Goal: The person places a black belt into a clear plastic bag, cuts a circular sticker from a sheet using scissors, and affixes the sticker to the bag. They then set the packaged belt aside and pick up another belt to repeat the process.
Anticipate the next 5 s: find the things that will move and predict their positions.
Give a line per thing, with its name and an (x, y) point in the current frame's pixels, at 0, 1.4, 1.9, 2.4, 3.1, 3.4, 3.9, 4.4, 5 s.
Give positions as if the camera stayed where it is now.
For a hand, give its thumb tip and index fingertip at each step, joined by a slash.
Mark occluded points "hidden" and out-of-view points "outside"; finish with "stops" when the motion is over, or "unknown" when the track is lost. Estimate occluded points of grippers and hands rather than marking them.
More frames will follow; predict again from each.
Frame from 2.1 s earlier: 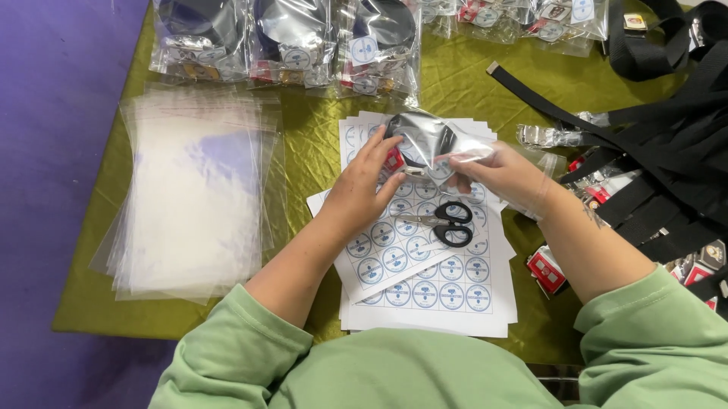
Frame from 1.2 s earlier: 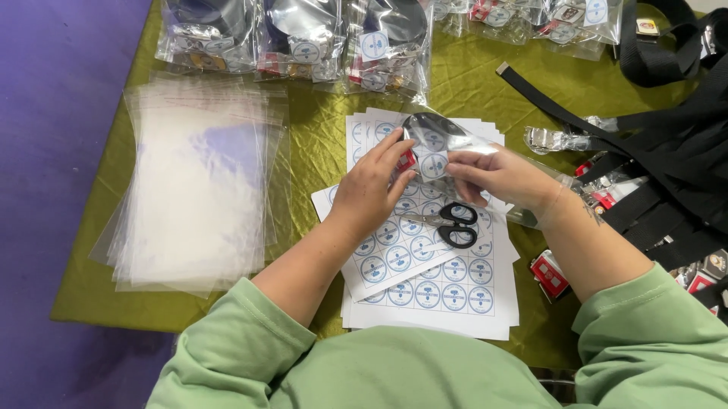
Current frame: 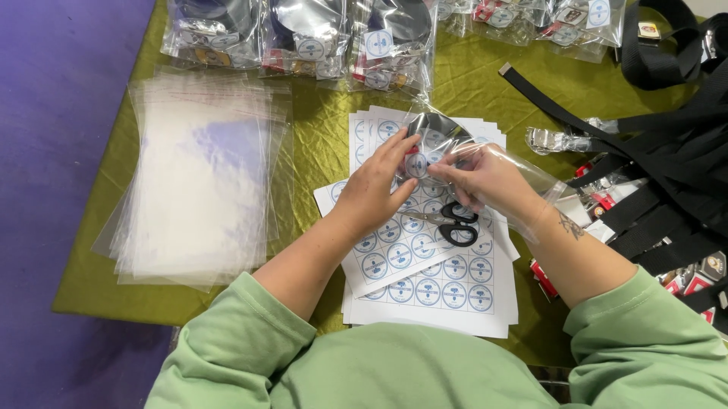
coiled black belt in clear plastic bag: (438, 145) (440, 147) (441, 148) (440, 145) (438, 144) (441, 147) (441, 182) (454, 197) (443, 183)
left hand: (413, 183)/(418, 139) (416, 183)/(418, 142) (414, 183)/(421, 144) (407, 193)/(416, 148) (392, 191)/(396, 187) (431, 199)/(428, 188) (418, 149)/(415, 123) (438, 172)/(437, 163) (403, 143)/(404, 145)
right hand: (435, 172)/(435, 178) (453, 175)/(425, 163) (466, 179)/(443, 165) (612, 159)/(601, 138) (491, 171)/(488, 176) (507, 158)/(507, 165) (556, 168)/(545, 179) (554, 178)/(547, 175) (531, 170)/(528, 163)

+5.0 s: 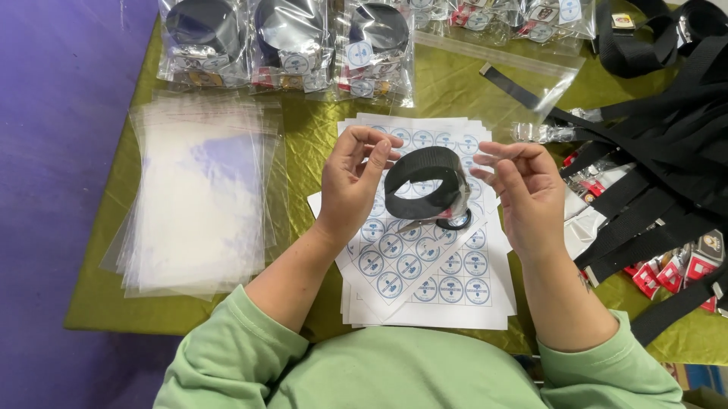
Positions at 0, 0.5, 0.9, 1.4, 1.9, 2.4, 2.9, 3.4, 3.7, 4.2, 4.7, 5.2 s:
coiled black belt in clear plastic bag: (428, 180) (426, 172) (426, 174) (425, 174) (422, 180) (423, 174) (433, 152) (419, 169) (419, 173) (430, 164) (540, 118) (486, 67)
left hand: (385, 144)/(386, 146) (385, 141)/(386, 138) (380, 141)/(381, 143) (378, 140)/(375, 148) (375, 151)/(366, 167) (379, 143)/(367, 138) (399, 152)/(392, 134) (380, 141)/(406, 150) (389, 147)/(403, 155) (396, 148)/(403, 152) (412, 170)/(396, 138) (407, 183)/(393, 142)
right hand: (511, 161)/(509, 155) (501, 161)/(498, 158) (510, 161)/(508, 157) (510, 161)/(524, 146) (507, 171)/(492, 155) (448, 198)/(471, 170) (464, 172)/(463, 164) (491, 162)/(449, 159) (460, 181)/(444, 166) (459, 172)/(446, 157) (561, 145)/(547, 139) (519, 78)/(508, 81)

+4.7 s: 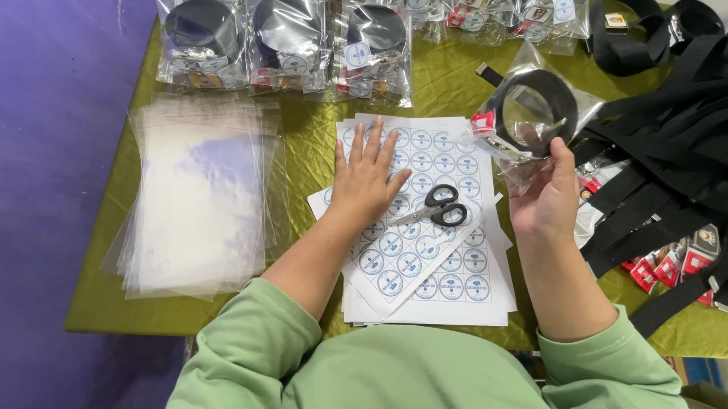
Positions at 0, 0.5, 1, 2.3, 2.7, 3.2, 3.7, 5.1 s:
coiled black belt in clear plastic bag: (533, 115) (480, 65) (446, 65) (443, 59) stops
black webbing belt with silver buckle: (597, 131) (597, 131) (597, 131) (575, 98) (550, 200) (552, 188) (546, 180) (434, 145)
left hand: (409, 168)/(393, 137) (404, 181)/(390, 141) (403, 182)/(389, 141) (401, 181)/(388, 147) (435, 197)/(425, 149) (394, 151)/(388, 135) (418, 170)/(422, 159) (350, 120)/(362, 139)
right hand: (555, 141)/(541, 135) (513, 75)/(502, 79) (472, 65)/(470, 72) (574, 108)/(565, 99) (487, 169)/(476, 156) (460, 173)/(465, 177) (449, 181)/(450, 186) (448, 182)/(448, 178)

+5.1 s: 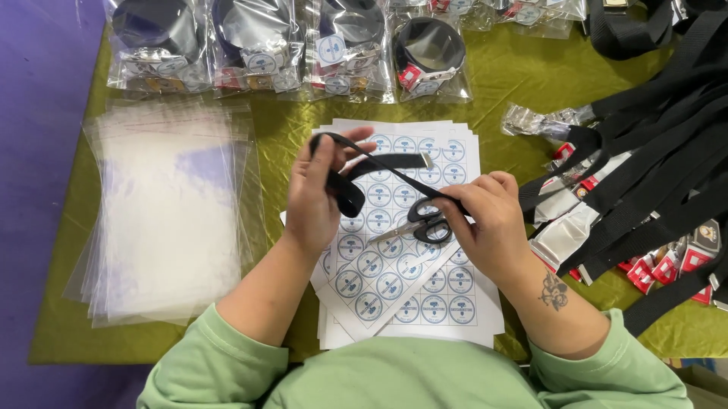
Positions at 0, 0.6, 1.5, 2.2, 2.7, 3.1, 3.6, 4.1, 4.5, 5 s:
black webbing belt with silver buckle: (415, 184) (393, 236) (365, 164) (363, 168) (369, 164) (371, 134) (373, 181) (439, 214) (486, 187) (507, 146)
left hand: (326, 137)/(341, 157) (398, 188)/(379, 139) (304, 149)/(332, 173) (317, 153)/(347, 172) (300, 149)/(335, 166) (287, 152)/(309, 147) (323, 188)/(360, 183) (417, 221)/(416, 223) (424, 218)/(413, 215) (414, 210)/(406, 214)
right hand: (438, 197)/(438, 193) (438, 199)/(437, 196) (469, 189)/(450, 194) (487, 195)/(470, 178) (509, 157)/(527, 158) (507, 152)/(501, 147) (463, 187)/(461, 159) (458, 206)/(449, 195) (570, 158)/(549, 159) (521, 155)/(586, 118)

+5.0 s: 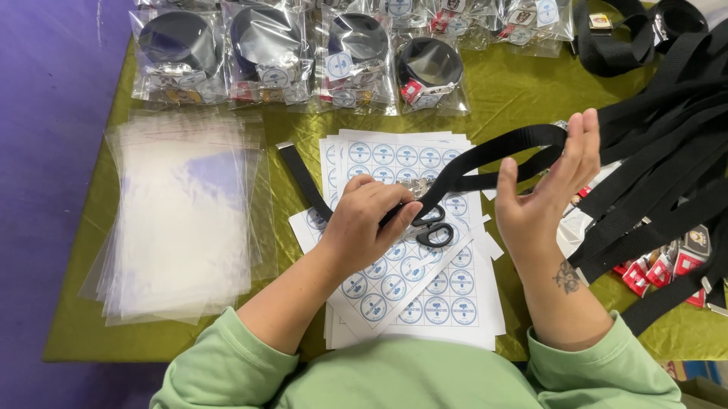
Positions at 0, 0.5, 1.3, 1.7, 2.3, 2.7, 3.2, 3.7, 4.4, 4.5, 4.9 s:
black webbing belt with silver buckle: (500, 148) (462, 193) (506, 163) (484, 177) (471, 178) (453, 193) (441, 191) (443, 194) (439, 198) stops
left hand: (416, 207)/(408, 212) (423, 213)/(410, 215) (390, 173)/(380, 169) (386, 173)/(389, 170) (419, 195)/(424, 183) (436, 220)/(432, 192) (403, 180)/(418, 171) (416, 195)/(425, 184) (414, 195)/(419, 188) (408, 189)/(414, 181) (419, 205)/(421, 189)
right hand: (515, 157)/(572, 121) (468, 204)/(462, 210) (639, 153)/(617, 160) (513, 166)/(510, 150) (433, 218)/(433, 209) (434, 214)/(446, 210) (446, 201)/(443, 185) (445, 200)/(443, 194) (437, 204)/(437, 192) (438, 204)/(439, 185) (454, 193)/(449, 172)

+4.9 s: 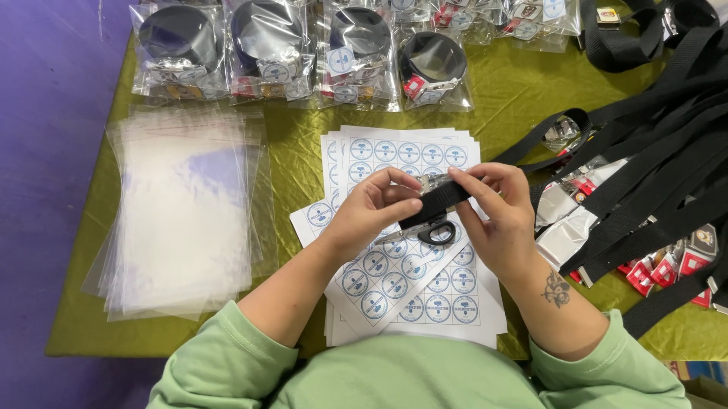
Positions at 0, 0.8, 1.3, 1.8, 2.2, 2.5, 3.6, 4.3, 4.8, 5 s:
black webbing belt with silver buckle: (441, 199) (431, 192) (431, 201) (433, 193) (429, 186) (429, 184) (423, 186) (418, 184) (420, 188) (423, 190)
left hand: (421, 204)/(423, 187) (413, 196)/(412, 182) (415, 192)/(423, 195) (421, 204)/(425, 185) (418, 199)/(419, 177) (420, 199)/(420, 183) (416, 204)/(415, 169) (417, 192)/(418, 165) (418, 196)/(423, 172) (420, 199)/(425, 174)
right hand: (456, 192)/(451, 170) (428, 214)/(431, 191) (445, 194)/(443, 177) (448, 189)/(443, 179) (431, 207)/(434, 185) (438, 201)/(440, 182) (435, 204)/(436, 181) (434, 202)/(437, 176) (426, 213)/(430, 179) (433, 206)/(437, 177)

